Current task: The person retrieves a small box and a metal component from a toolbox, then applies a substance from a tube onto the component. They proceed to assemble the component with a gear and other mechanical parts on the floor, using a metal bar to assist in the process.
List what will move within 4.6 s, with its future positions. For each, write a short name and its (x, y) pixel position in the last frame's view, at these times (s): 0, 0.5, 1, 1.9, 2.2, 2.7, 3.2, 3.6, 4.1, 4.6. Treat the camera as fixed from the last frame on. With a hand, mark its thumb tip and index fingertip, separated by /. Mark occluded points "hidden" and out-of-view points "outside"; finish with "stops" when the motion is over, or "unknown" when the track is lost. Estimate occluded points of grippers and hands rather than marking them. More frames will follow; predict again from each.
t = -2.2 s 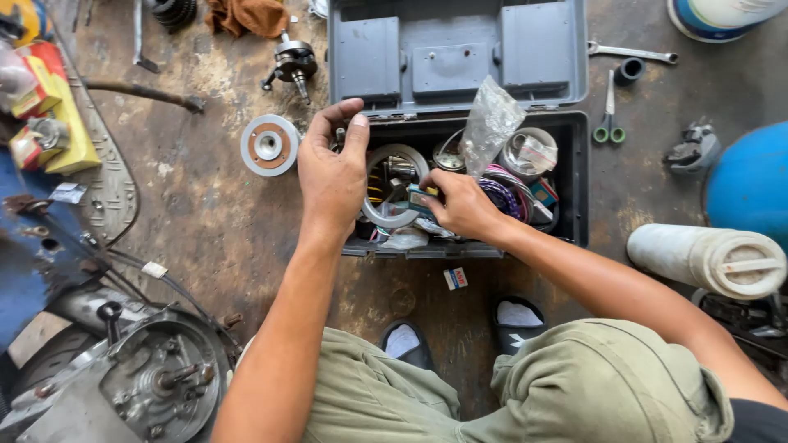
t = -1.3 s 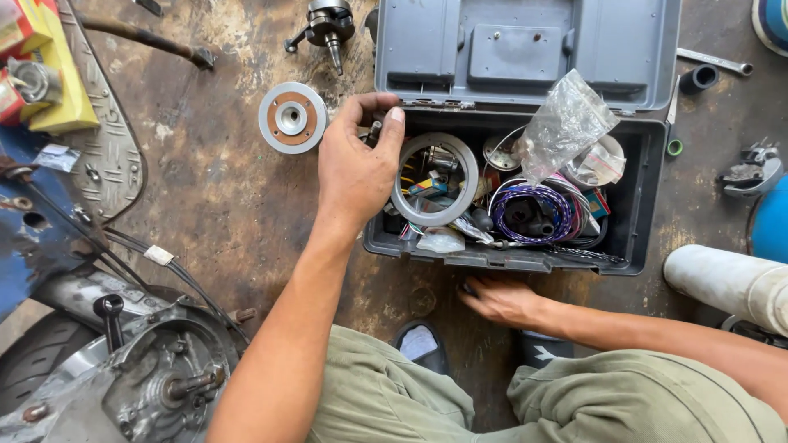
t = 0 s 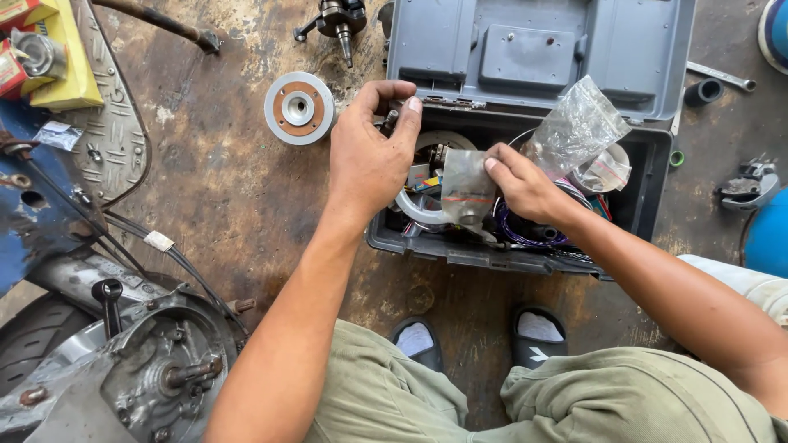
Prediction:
metal camshaft with bearing: (389, 121) (401, 128) (401, 128) (403, 126) (412, 122) (479, 132) (553, 159) (578, 184) (591, 197) (606, 212)
small blue cardboard box: (600, 207) (600, 207) (600, 207) (600, 207) (600, 207) (600, 207) (605, 199) (642, 202) (642, 204) (671, 191)
small zip bag with red stripe: (468, 188) (464, 150) (449, 126) stops
left hand: (413, 108)/(413, 97) (426, 118)/(425, 109) (427, 119)/(428, 108) (426, 120)/(425, 109) (437, 114)/(436, 102) (510, 128)/(510, 111) (581, 165)/(579, 148) (612, 189)/(615, 175) (655, 178)/(620, 220) (654, 209)/(658, 188)
right hand: (491, 164)/(485, 171) (498, 127)/(487, 130) (443, 226)/(426, 230) (436, 198)/(436, 180) (438, 207)/(439, 185) (646, 174)/(636, 163) (601, 209)/(613, 196) (669, 208)/(672, 190) (653, 220)/(667, 192) (661, 205)/(674, 179)

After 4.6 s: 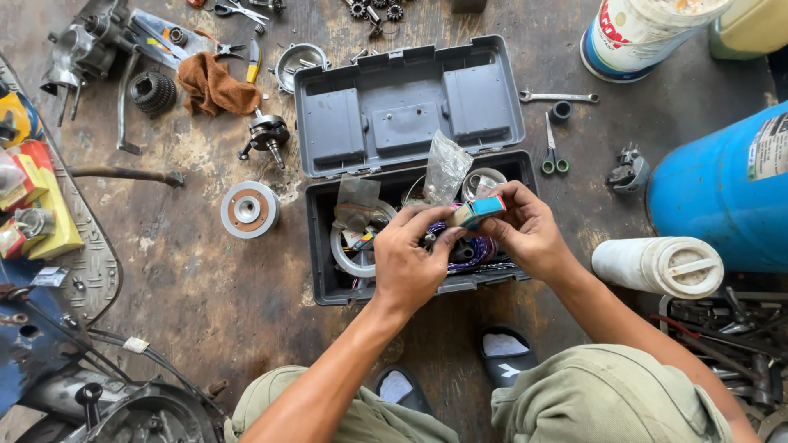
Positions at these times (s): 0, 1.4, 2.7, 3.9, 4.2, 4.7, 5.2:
metal camshaft with bearing: (428, 239) (408, 231) hidden (418, 240) (421, 249) stops
small blue cardboard box: (481, 210) (450, 221) (423, 215) (410, 213) (415, 217) (419, 214) (426, 205)
steel ball bearing with brass-colored cage: hidden hidden hidden (460, 247) (453, 254) (440, 251) (443, 237)
left hand: (462, 227)/(455, 212) (434, 215)/(441, 204) (428, 220)/(427, 183) (378, 215)/(405, 203) (378, 223)/(409, 205) (393, 241)/(410, 206) (406, 221)/(413, 207)
right hand: (483, 222)/(489, 200) (462, 223)/(461, 225) (456, 234)/(453, 225) (455, 272)/(490, 204) (448, 279)/(481, 215) (426, 276)/(448, 240) (423, 258)/(446, 228)

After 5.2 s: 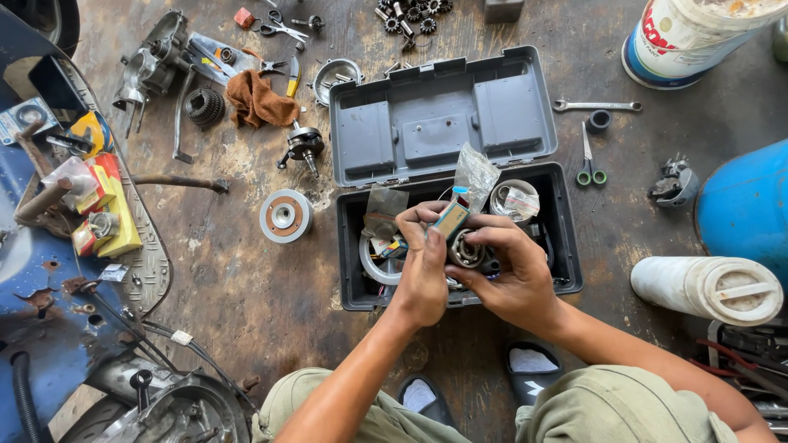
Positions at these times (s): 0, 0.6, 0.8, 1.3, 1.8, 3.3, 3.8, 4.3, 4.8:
metal camshaft with bearing: (440, 263) (438, 268) (437, 269) (438, 284) (432, 289) (443, 273) (438, 272) stops
small blue cardboard box: (451, 218) (451, 228) (428, 209) (434, 212) (429, 213) (417, 206) (415, 208) (414, 205) (414, 201)
steel ball bearing with brass-colored cage: (467, 250) (458, 270) (460, 284) (452, 288) (448, 295) (455, 274) (450, 272) (447, 271) (446, 266)
left hand: (430, 233)/(439, 219) (417, 236)/(430, 225) (394, 217)/(411, 205) (404, 220)/(418, 211) (391, 221)/(407, 212) (432, 210)/(399, 208) (425, 207)/(398, 207) (421, 204)/(396, 210) (421, 199)/(396, 206)
right hand: (447, 270)/(470, 241) (451, 280)/(466, 247) (449, 290)/(465, 266) (442, 299)/(448, 261) (436, 310)/(439, 271) (447, 293)/(444, 252) (443, 292)/(442, 249) (438, 286)/(437, 250) (435, 283)/(434, 247)

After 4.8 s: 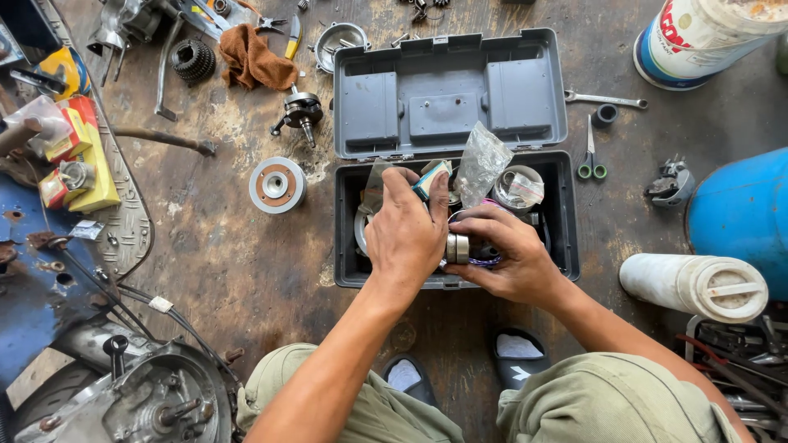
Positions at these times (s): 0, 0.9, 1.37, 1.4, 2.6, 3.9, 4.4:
metal camshaft with bearing: (451, 249) (428, 258) (435, 269) (436, 268) (436, 283) (434, 266) (366, 192)
small blue cardboard box: (432, 180) (458, 197) (457, 209) (457, 208) (470, 223) (452, 206) (423, 210)
steel ball bearing with brass-colored cage: (462, 249) (446, 262) (473, 276) (485, 270) hidden hidden hidden
left hand: (442, 177)/(411, 183) (434, 180)/(438, 183) (431, 189)/(450, 195) (431, 189)/(452, 197) (431, 197)/(462, 215) (420, 195)/(446, 208) (321, 147)/(372, 167)
right hand: (448, 265)/(451, 228) (429, 278)/(436, 236) (460, 297)/(467, 244) (470, 296)/(478, 242) (502, 217)/(495, 205) (463, 219)/(466, 187) (435, 213)/(436, 195)

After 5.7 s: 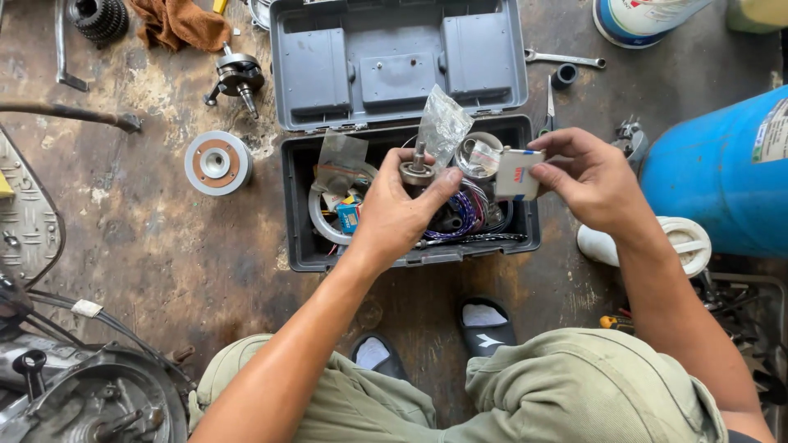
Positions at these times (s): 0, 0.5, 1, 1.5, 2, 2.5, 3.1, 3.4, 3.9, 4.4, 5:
metal camshaft with bearing: (417, 170) (419, 175) (425, 180) (419, 180) (421, 189) (423, 190) (420, 184) (436, 201) (440, 206) (446, 212) (443, 214)
small white box with red logo: (518, 175) (457, 186) (470, 174) (478, 161) (489, 175) (541, 144) (513, 203) (514, 209) (495, 214) stops
silver ball bearing: hidden hidden hidden hidden hidden (476, 207) (477, 197) (477, 203) (462, 209) stops
left hand: (461, 175)/(432, 161) (453, 172)/(432, 169) (446, 180)/(440, 167) (447, 182)/(437, 162) (461, 198)/(439, 176) (459, 212)/(435, 181) (442, 203)/(429, 168) (437, 209)/(463, 176) (444, 210)/(459, 179) (436, 218)/(452, 190) (435, 224)/(450, 193)
right hand: (538, 168)/(536, 141) (478, 171)/(475, 154) (493, 159)/(492, 136) (499, 149)/(506, 126) (512, 158)/(520, 145) (570, 118)/(556, 105) (478, 215)/(480, 174) (476, 227)/(474, 172) (458, 223)/(458, 182) (459, 233)/(452, 190) (460, 235)/(453, 190)

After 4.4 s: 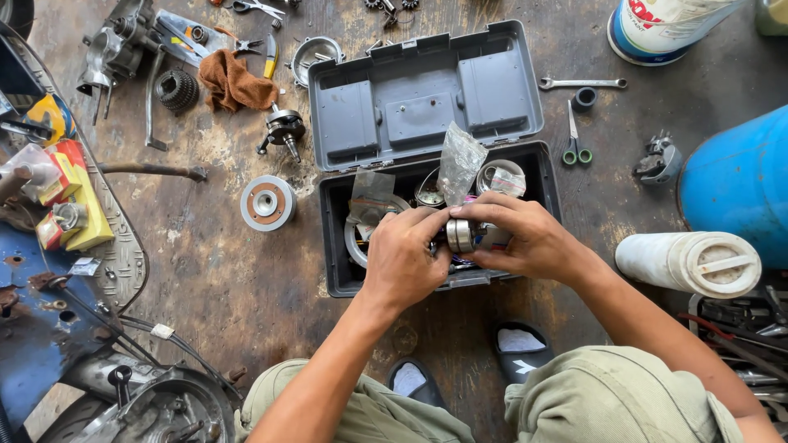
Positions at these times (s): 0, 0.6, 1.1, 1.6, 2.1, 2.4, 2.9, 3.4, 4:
metal camshaft with bearing: (452, 235) (451, 237) (452, 232) (452, 226) (456, 221) (453, 220) (453, 225) (417, 202) (407, 199)
small white box with red logo: (495, 235) (494, 237) (513, 239) (529, 237) (527, 233) (522, 236) (529, 235) (500, 230) (441, 212)
silver ball bearing: (464, 235) (465, 237) (488, 235) (504, 227) (505, 219) (501, 220) (508, 217) (498, 183) (508, 188)
left hand: (444, 241)/(456, 214) (444, 247)/(455, 218) (449, 242)/(467, 214) (472, 249)/(472, 214) (472, 237)/(446, 205) (467, 236)/(446, 201) (466, 246)/(447, 207) (451, 225)/(425, 190) (420, 202)/(408, 184)
right hand: (464, 253)/(452, 215) (466, 256)/(455, 215) (479, 264)/(477, 212) (490, 253)/(489, 198) (489, 244)/(494, 191) (484, 245)/(488, 194) (488, 243)/(492, 188) (486, 204)/(498, 162) (485, 206)/(509, 161)

